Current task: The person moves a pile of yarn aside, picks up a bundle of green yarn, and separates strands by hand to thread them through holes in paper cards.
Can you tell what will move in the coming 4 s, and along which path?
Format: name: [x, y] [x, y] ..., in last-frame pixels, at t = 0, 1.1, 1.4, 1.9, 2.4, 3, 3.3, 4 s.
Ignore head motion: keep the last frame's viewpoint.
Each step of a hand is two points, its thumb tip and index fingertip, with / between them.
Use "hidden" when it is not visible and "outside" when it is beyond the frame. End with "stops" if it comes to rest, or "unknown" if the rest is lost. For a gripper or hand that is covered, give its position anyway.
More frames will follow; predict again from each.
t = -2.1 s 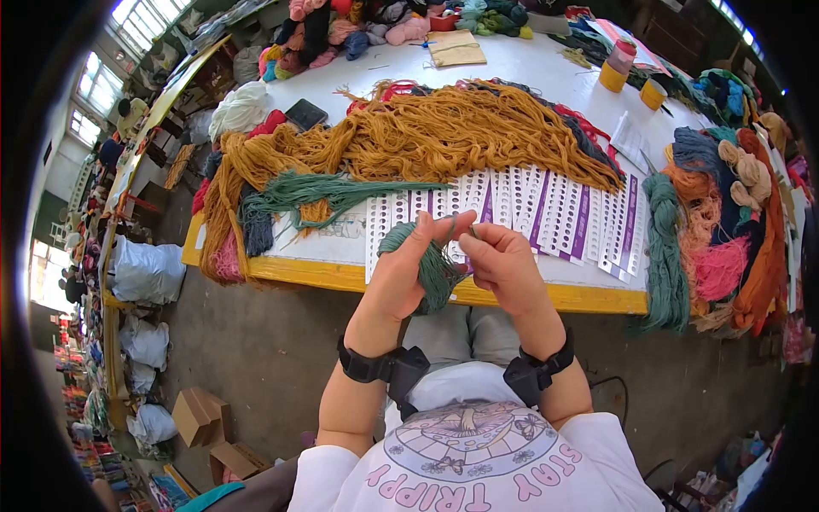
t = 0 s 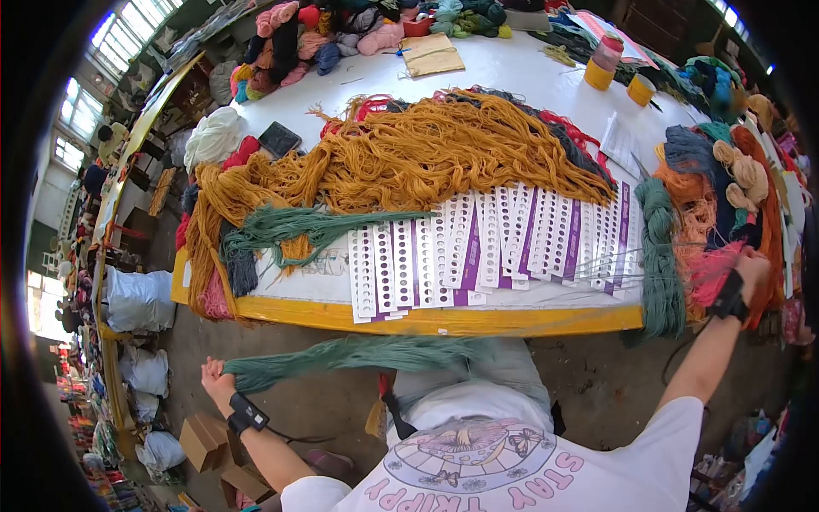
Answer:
green yarn bundle: [301, 362] [380, 221] [390, 226] [388, 225] [384, 223] [395, 205] [305, 233] [395, 322]
separated green yarn strands: [665, 256] [561, 209] [561, 213] [554, 210] [555, 213] [535, 213] [392, 206] [346, 246]
left hand: [203, 356]/[207, 351] [436, 178]/[434, 180] [451, 201]/[442, 204] [450, 200]/[450, 204] [431, 196]/[434, 201] [426, 193]/[424, 197] [272, 206]/[271, 211] [377, 268]/[434, 270]
right hand: [736, 240]/[737, 240] [469, 188]/[466, 192] [467, 193]/[466, 195] [463, 202]/[464, 196] [461, 204]/[465, 200] [459, 198]/[465, 197] [460, 208]/[465, 195] [433, 293]/[424, 290]

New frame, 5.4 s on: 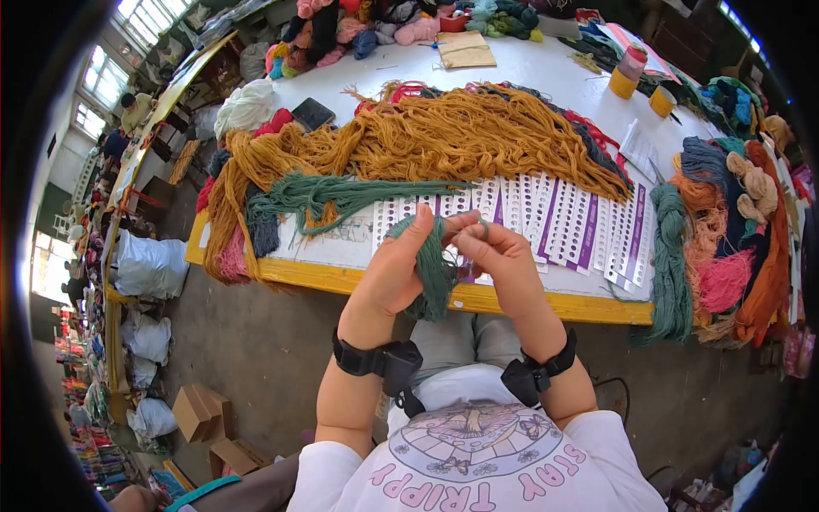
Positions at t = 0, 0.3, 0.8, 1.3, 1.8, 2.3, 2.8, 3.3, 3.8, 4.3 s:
green yarn bundle: [430, 266] [432, 268] [424, 267] [425, 266] [422, 269] [308, 323] [391, 228] [412, 218] [421, 211] [416, 210]
separated green yarn strands: hidden [475, 246] [475, 245] [468, 236] [469, 248] [661, 278] [593, 193] [582, 201] stops
left hand: [415, 201]/[467, 216] [419, 203]/[473, 222] [443, 225]/[463, 226] [440, 221]/[456, 229] [442, 233]/[456, 237] [204, 319]/[211, 308] [473, 175]/[478, 179] [481, 185]/[477, 184] [490, 184]/[490, 187] [478, 174]/[477, 177]
right hand: [465, 237]/[456, 237] [454, 255]/[447, 254] [473, 245]/[467, 252] [480, 238]/[467, 243] [477, 245]/[475, 242] [758, 239]/[758, 243] [529, 155]/[508, 171] [500, 181]/[501, 182] [503, 181]/[506, 182] [501, 187]/[503, 186]

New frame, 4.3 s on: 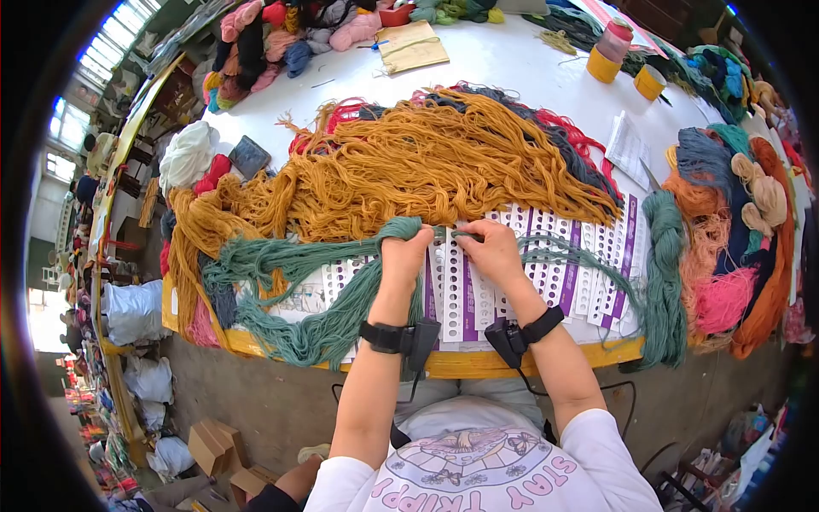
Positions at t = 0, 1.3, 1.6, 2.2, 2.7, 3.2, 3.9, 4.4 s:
green yarn bundle: [362, 284] [330, 371] [387, 423] [393, 418] [399, 425] [392, 421] [386, 424] [343, 392]
separated green yarn strands: [557, 252] [333, 298] hidden hidden hidden hidden hidden hidden
separated green yarn strands: hidden hidden hidden hidden hidden [440, 400] [443, 405] [475, 382]
left hand: [430, 226]/[430, 229] [290, 328]/[355, 311] [363, 398]/[424, 373] [359, 376]/[433, 372] [375, 396]/[435, 373] [363, 384]/[425, 363] [411, 411]/[426, 386] [260, 380]/[285, 356]
right hand: [460, 239]/[463, 234] [377, 345]/[373, 333] [416, 406]/[410, 398] [466, 386]/[444, 386] [435, 399]/[428, 394] [447, 387]/[437, 381] [435, 407]/[432, 398] [567, 352]/[549, 354]

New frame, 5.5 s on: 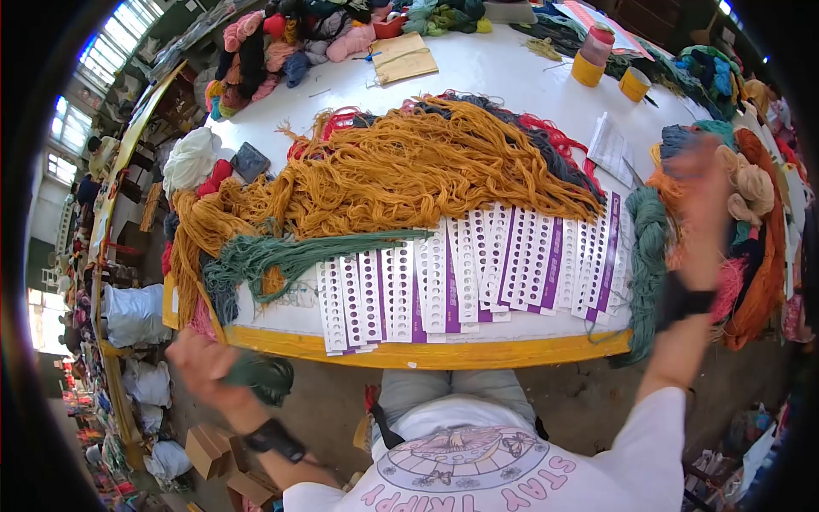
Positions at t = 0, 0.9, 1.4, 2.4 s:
green yarn bundle: [260, 375] [394, 275] [386, 268] [384, 259]
separated green yarn strands: [621, 301] [560, 244] [556, 246] [553, 238]
left hand: [177, 343]/[185, 357] [447, 224]/[441, 227] [443, 227]/[446, 231] [431, 221]/[436, 221]
right hand: [707, 159]/[689, 154] [463, 218]/[459, 220] [462, 223]/[464, 220] [451, 221]/[462, 228]

